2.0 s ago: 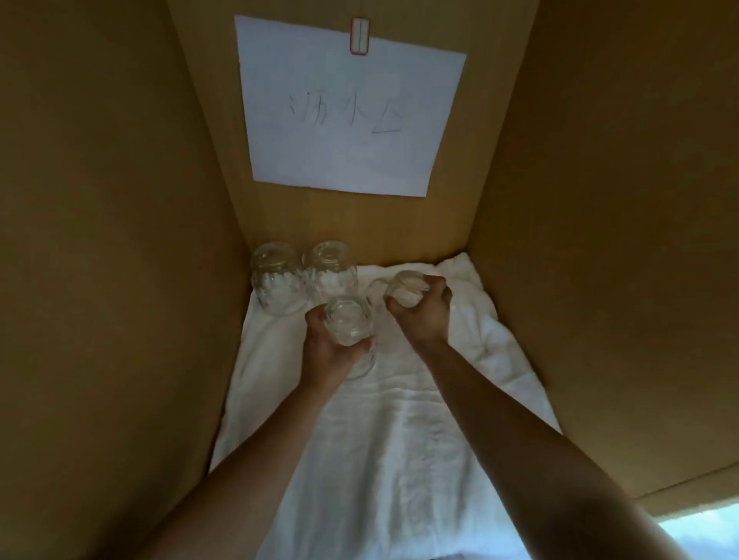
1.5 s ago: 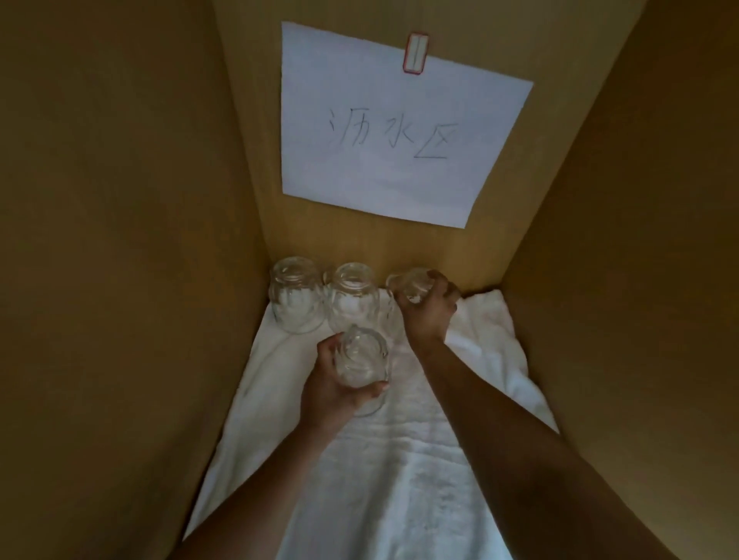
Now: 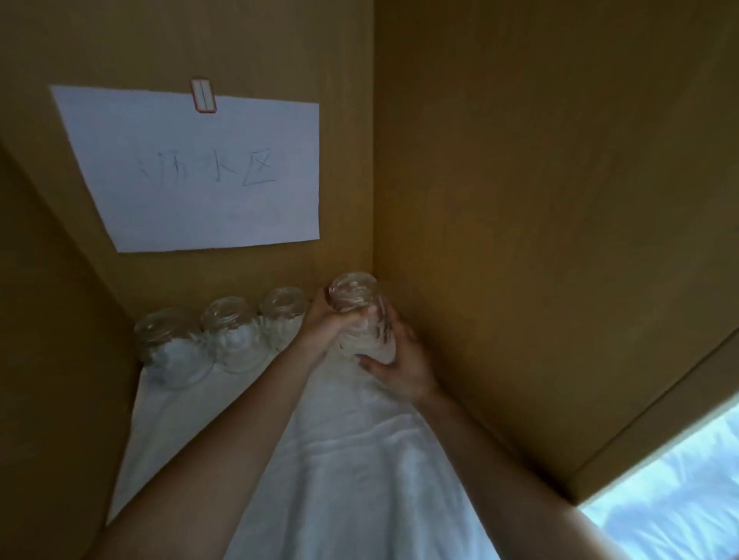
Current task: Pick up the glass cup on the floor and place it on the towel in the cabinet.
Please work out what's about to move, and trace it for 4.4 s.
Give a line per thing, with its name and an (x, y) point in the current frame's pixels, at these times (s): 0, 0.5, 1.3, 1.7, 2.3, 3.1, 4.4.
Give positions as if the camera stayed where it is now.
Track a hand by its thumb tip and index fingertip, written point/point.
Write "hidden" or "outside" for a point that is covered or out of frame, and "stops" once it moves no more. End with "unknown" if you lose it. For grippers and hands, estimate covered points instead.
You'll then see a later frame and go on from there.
clear glass mug: (359, 312) (349, 306) (335, 308) (336, 307) (336, 303) (339, 304) hidden
left hand: (380, 314)/(356, 292) (309, 329)/(283, 294) (300, 332)/(280, 295) (299, 328)/(281, 291) (301, 330)/(279, 287) (269, 463)/(243, 440) unknown
right hand: (352, 351)/(383, 296) (341, 330)/(364, 285) (335, 331)/(358, 287) (334, 332)/(357, 288) (341, 330)/(363, 294) (319, 402)/(319, 373) unknown

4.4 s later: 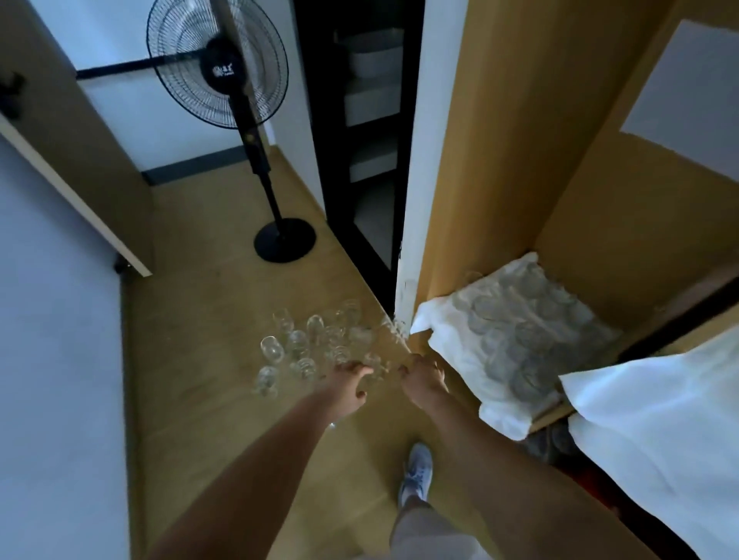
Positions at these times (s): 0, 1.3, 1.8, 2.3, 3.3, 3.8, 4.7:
clear glass mug: hidden (540, 275) (540, 275) (540, 275) (540, 275) (540, 275) (549, 256)
clear glass mug: hidden (559, 298) (559, 298) (559, 298) (559, 298) (559, 298) (576, 281)
left hand: (365, 389)/(373, 366) (486, 262)/(500, 256) (493, 280)/(502, 261) (476, 296)/(487, 275) (499, 291)/(507, 272) (525, 291)/(525, 276) (547, 261)/(549, 266)
right hand: (398, 366)/(408, 357) (524, 270)/(545, 270) (530, 279)/(548, 279) (512, 286)/(532, 284) (512, 305)/(533, 302) (546, 295)/(556, 292) (565, 280)/(565, 281)

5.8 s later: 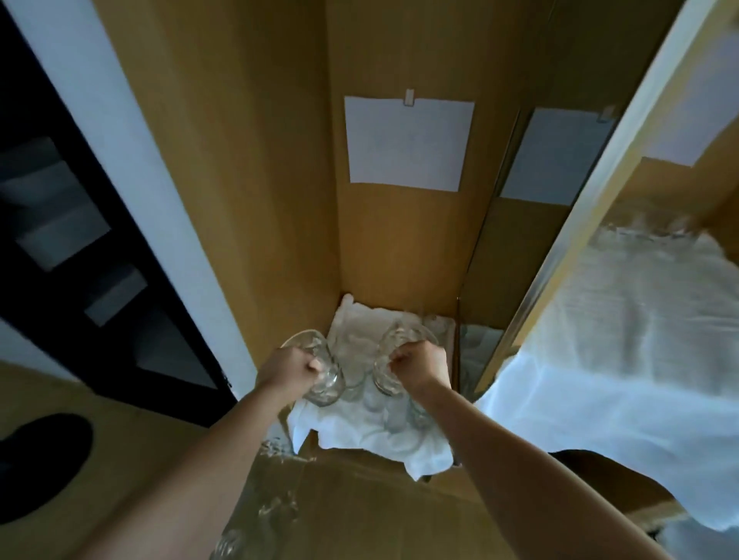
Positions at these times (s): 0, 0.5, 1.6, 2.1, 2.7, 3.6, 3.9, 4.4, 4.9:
clear glass mug: (315, 367) (316, 431) (701, 404) (636, 280) (612, 250) (598, 274) (593, 273) (605, 272) (585, 277)
clear glass mug: (403, 359) (420, 429) outside outside (698, 268) (700, 297) (671, 302) (679, 295) (682, 310)
left hand: (313, 365)/(306, 385) (317, 434)/(315, 447) (701, 402)/(718, 412) (643, 281)/(645, 281) (623, 274)/(625, 270) (599, 306)/(593, 300) (610, 278)/(555, 265) (617, 248)/(578, 231) (635, 264)/(580, 233)
right hand: (400, 358)/(390, 361) (421, 434)/(417, 433) outside outside (686, 281)/(681, 278) (720, 314)/(718, 343) (710, 316)/(718, 314) (732, 285)/(714, 288) (693, 268)/(701, 289)

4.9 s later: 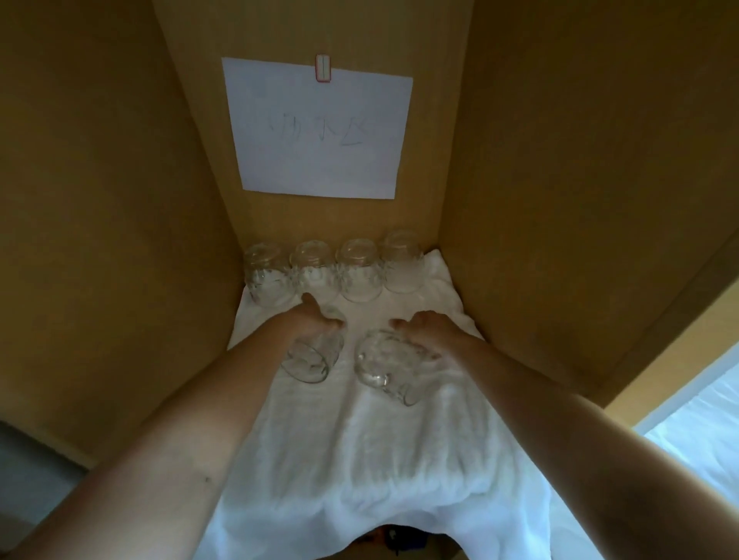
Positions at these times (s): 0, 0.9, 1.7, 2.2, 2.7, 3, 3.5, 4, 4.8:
clear glass mug: (314, 344) (304, 324) (284, 338) (260, 311) (260, 299) (262, 298) (259, 295) (261, 302) (257, 332)
clear glass mug: (393, 365) (387, 338) (349, 334) (302, 310) (305, 296) (312, 296) (311, 296) (309, 297) (312, 324)
left hand: (348, 322)/(302, 293) (329, 311)/(299, 276) (308, 335)/(270, 295) (290, 318)/(244, 288) (293, 304)/(238, 284) (292, 299)/(240, 282) (293, 316)/(234, 300) (290, 328)/(234, 320) outside
right hand: (386, 321)/(403, 339) (362, 324)/(389, 290) (336, 332)/(366, 280) (297, 307)/(316, 272) (305, 301)/(319, 261) (303, 310)/(340, 285) (327, 331)/(347, 309) (324, 332)/(346, 300) outside

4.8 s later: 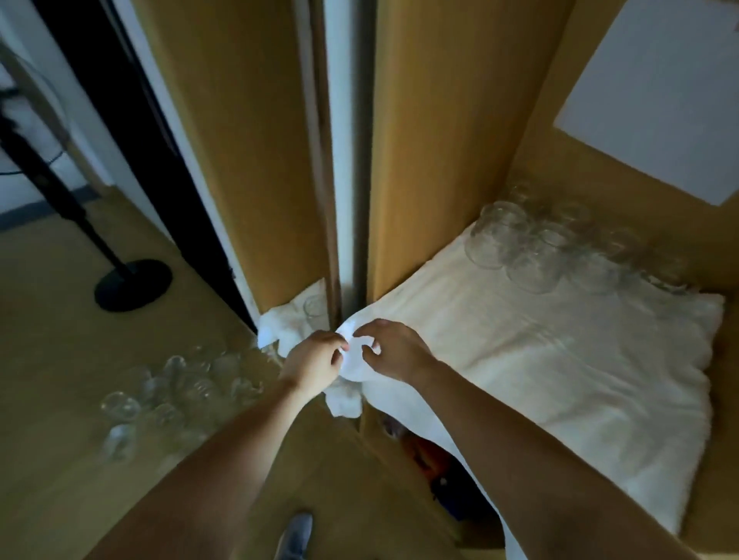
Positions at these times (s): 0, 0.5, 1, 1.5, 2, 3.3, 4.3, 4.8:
clear glass mug: hidden hidden hidden (316, 307) (316, 307) (321, 310) (284, 263) (251, 250)
clear glass mug: hidden hidden hidden hidden (339, 282) (357, 318) (336, 261) (276, 256)
left hand: (337, 350)/(347, 346) (181, 354)/(192, 338) (183, 300)/(197, 296) (260, 259)/(276, 253) (311, 263)/(325, 260) (312, 316)/(309, 320) (283, 262)/(288, 267) (244, 249)/(244, 253)
right hand: (361, 345)/(356, 328) (235, 354)/(219, 332) (230, 309)/(232, 286) (290, 260)/(296, 245) (335, 269)/(352, 261) (352, 323)/(353, 327) (340, 260)/(344, 261) (289, 265)/(284, 259)

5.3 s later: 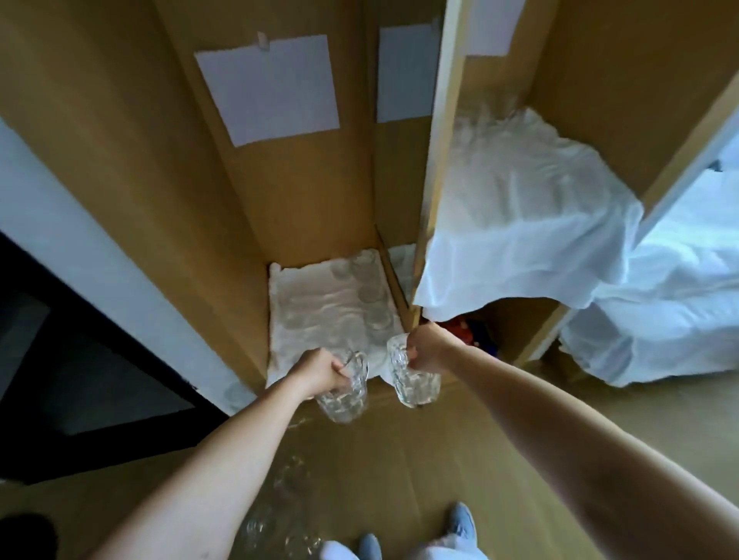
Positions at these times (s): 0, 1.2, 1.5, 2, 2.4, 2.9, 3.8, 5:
clear glass mug: (343, 388) (538, 214) (509, 177) (503, 158) (501, 158) (498, 157) (471, 177) (473, 170)
clear glass mug: (415, 371) (635, 206) (589, 163) (551, 143) (556, 138) (550, 142) (530, 149) (522, 145)
left hand: (348, 384)/(346, 388) (546, 205)/(555, 205) (523, 163)/(520, 169) (520, 154)/(512, 159) (522, 142)/(488, 125) (526, 159)/(479, 128) (495, 169)/(481, 143) (493, 155)/(468, 134)
right hand: (413, 357)/(414, 351) (636, 193)/(626, 201) (592, 161)/(584, 170) (545, 140)/(544, 132) (539, 144)/(567, 108) (531, 154)/(563, 120) (510, 147)/(509, 137) (508, 149)/(524, 118)

